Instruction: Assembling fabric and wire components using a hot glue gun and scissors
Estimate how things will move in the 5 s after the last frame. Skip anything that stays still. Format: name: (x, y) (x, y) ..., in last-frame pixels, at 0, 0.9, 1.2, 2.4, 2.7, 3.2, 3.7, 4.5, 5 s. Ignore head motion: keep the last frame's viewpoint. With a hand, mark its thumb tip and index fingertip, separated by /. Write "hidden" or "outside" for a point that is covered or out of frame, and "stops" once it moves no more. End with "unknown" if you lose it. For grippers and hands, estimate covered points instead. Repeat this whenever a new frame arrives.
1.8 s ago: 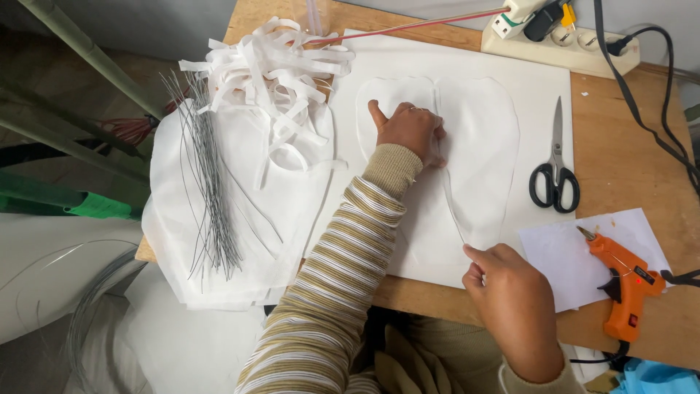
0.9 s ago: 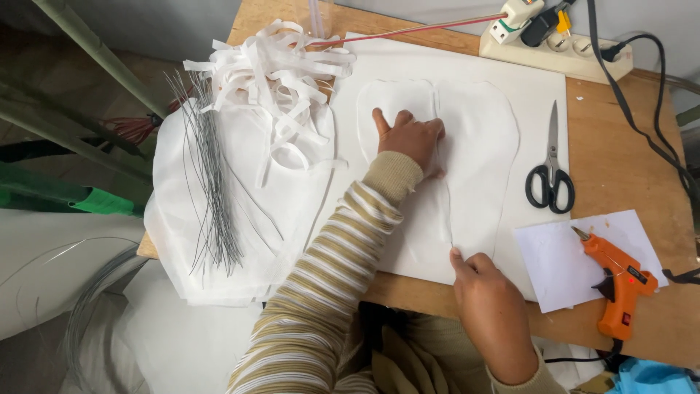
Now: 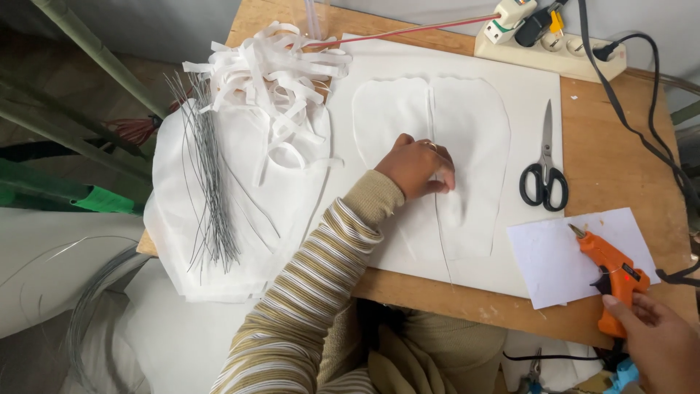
orange hot glue gun: (619, 276) (557, 212) (508, 178) (489, 174) (487, 167) (490, 175) (487, 172) stops
narrow white fabric strip: (446, 182) (432, 133) (432, 129) stops
left hand: (444, 188)/(448, 192) (423, 119)/(433, 119) (421, 108)/(430, 114) stops
right hand: (605, 292)/(637, 300) (533, 252)/(528, 208) (496, 203)/(484, 190) (481, 191)/(473, 199) (480, 186)/(470, 191) (479, 192)/(474, 199) (476, 190)/(478, 199) (477, 192)/(486, 205) (475, 193)/(488, 207)

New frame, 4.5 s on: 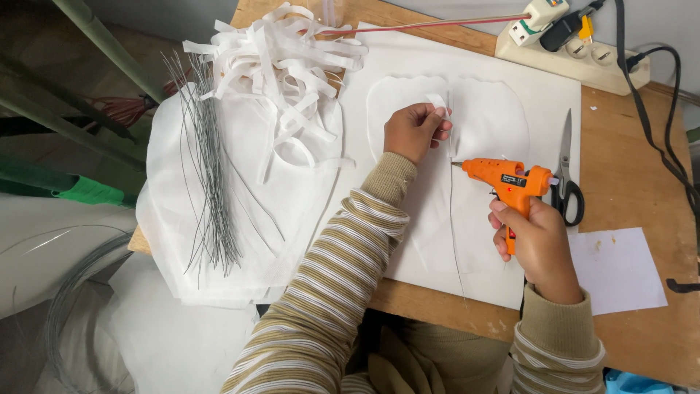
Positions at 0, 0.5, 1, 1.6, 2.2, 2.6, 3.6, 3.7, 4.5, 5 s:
orange hot glue gun: (511, 185) (509, 185) (509, 195) (510, 194) (511, 200) (509, 203) (509, 208) (509, 209) (541, 238) (613, 277)
narrow white fabric strip: (452, 130) (452, 130) (452, 131) (452, 131) (452, 131) (452, 131) (452, 130) (451, 130) (454, 125) (471, 116)
left hand: (441, 110)/(449, 117) (441, 110)/(450, 118) (441, 110)/(449, 119) (441, 110)/(449, 117) (441, 110)/(450, 117) (440, 110)/(450, 118) (441, 110)/(450, 118) (441, 110)/(451, 117) (452, 111)/(456, 120) (474, 128)/(479, 129)
right hand: (496, 205)/(504, 219) (494, 206)/(507, 221) (497, 218)/(500, 232) (497, 217)/(499, 229) (495, 220)/(493, 232) (495, 224)/(503, 243) (495, 233)/(497, 247) (496, 234)/(496, 248) (528, 255)/(519, 231) (610, 293)/(622, 310)

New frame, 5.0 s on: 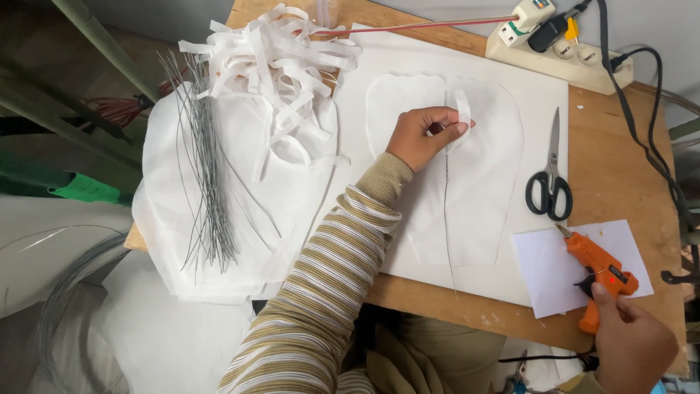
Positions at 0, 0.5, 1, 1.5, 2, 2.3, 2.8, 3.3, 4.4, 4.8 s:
narrow white fabric strip: (463, 115) (475, 133) (457, 151) (453, 169) (447, 170) stops
left hand: (466, 127)/(471, 128) (475, 146)/(477, 140) (451, 141)/(452, 137) (449, 148)/(448, 142) (446, 148)/(446, 144) (445, 154)/(446, 146) (448, 178)/(445, 148) (455, 208)/(453, 139) (459, 214)/(446, 143) (458, 214)/(447, 143)
right hand: (599, 286)/(611, 303) (465, 175)/(483, 138) (461, 171)/(461, 162) (457, 197)/(457, 193) (454, 208)/(445, 202) (453, 213)/(445, 203) (440, 240)/(445, 225) (474, 186)/(450, 171) (471, 173)/(456, 157) (474, 195)/(456, 179)

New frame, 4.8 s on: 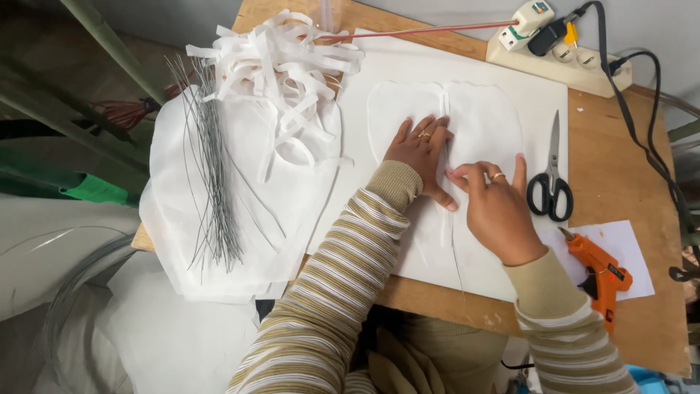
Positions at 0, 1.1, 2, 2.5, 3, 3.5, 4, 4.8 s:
orange hot glue gun: (604, 271) (604, 271) (604, 271) (603, 276) (617, 290) (540, 219) (525, 209) (525, 206)
narrow white fabric strip: (445, 170) (442, 171) (447, 167) (450, 170) (455, 182) (455, 162) (456, 155) (457, 155)
left hand: (461, 214)/(449, 145) (444, 195)/(445, 139) (451, 199)/(457, 136) (434, 214)/(462, 218) (460, 187)/(473, 190) (462, 162)/(469, 164) (455, 152)/(460, 165) (456, 154)/(461, 166)
right hand: (476, 196)/(458, 180) (466, 283)/(456, 276) (459, 302)/(472, 273) (580, 299)/(610, 301) (596, 317)/(599, 308) (528, 245)/(521, 230) (514, 234)/(509, 227) (514, 233)/(511, 225)

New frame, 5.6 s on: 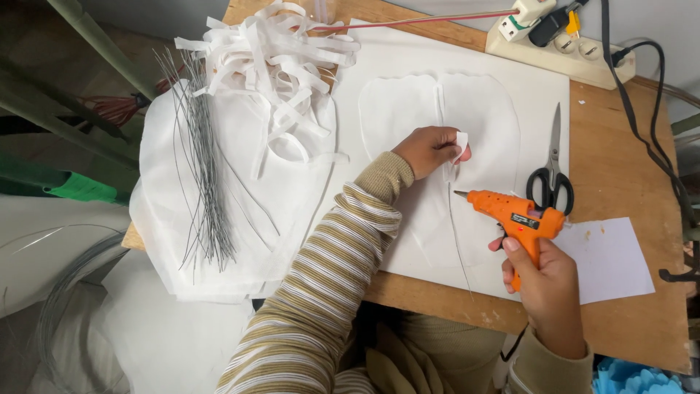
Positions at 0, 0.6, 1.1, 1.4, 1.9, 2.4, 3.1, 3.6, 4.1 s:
orange hot glue gun: (520, 222) (510, 219) (509, 222) (507, 220) (509, 226) (508, 226) (508, 231) stops
right hand: (509, 239)/(498, 242) (500, 232)/(489, 250) (500, 236)/(493, 260) (498, 235)/(492, 258) (500, 243)/(497, 269) (499, 243)/(498, 266) (501, 249)/(503, 269) (499, 249)/(509, 276) (500, 253)/(512, 280)

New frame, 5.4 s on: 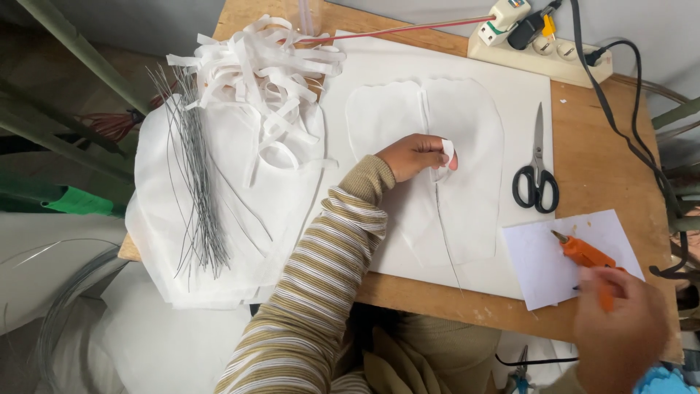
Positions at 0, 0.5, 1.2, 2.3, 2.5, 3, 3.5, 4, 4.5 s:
narrow white fabric strip: (445, 155) (445, 156) (443, 158) (434, 164) stops
left hand: (447, 158)/(452, 169) (447, 162)/(449, 172) (441, 161)/(445, 171) (437, 199)/(432, 158) (435, 208)/(433, 152) (428, 204)/(418, 163) (432, 208)/(427, 181) (431, 206)/(435, 186) (438, 199)/(442, 196)
right hand: (587, 270)/(602, 274) (452, 261)/(457, 249) (474, 263)/(467, 251) (469, 259)/(468, 232) (471, 261)/(467, 227) (472, 260)/(472, 224) stops

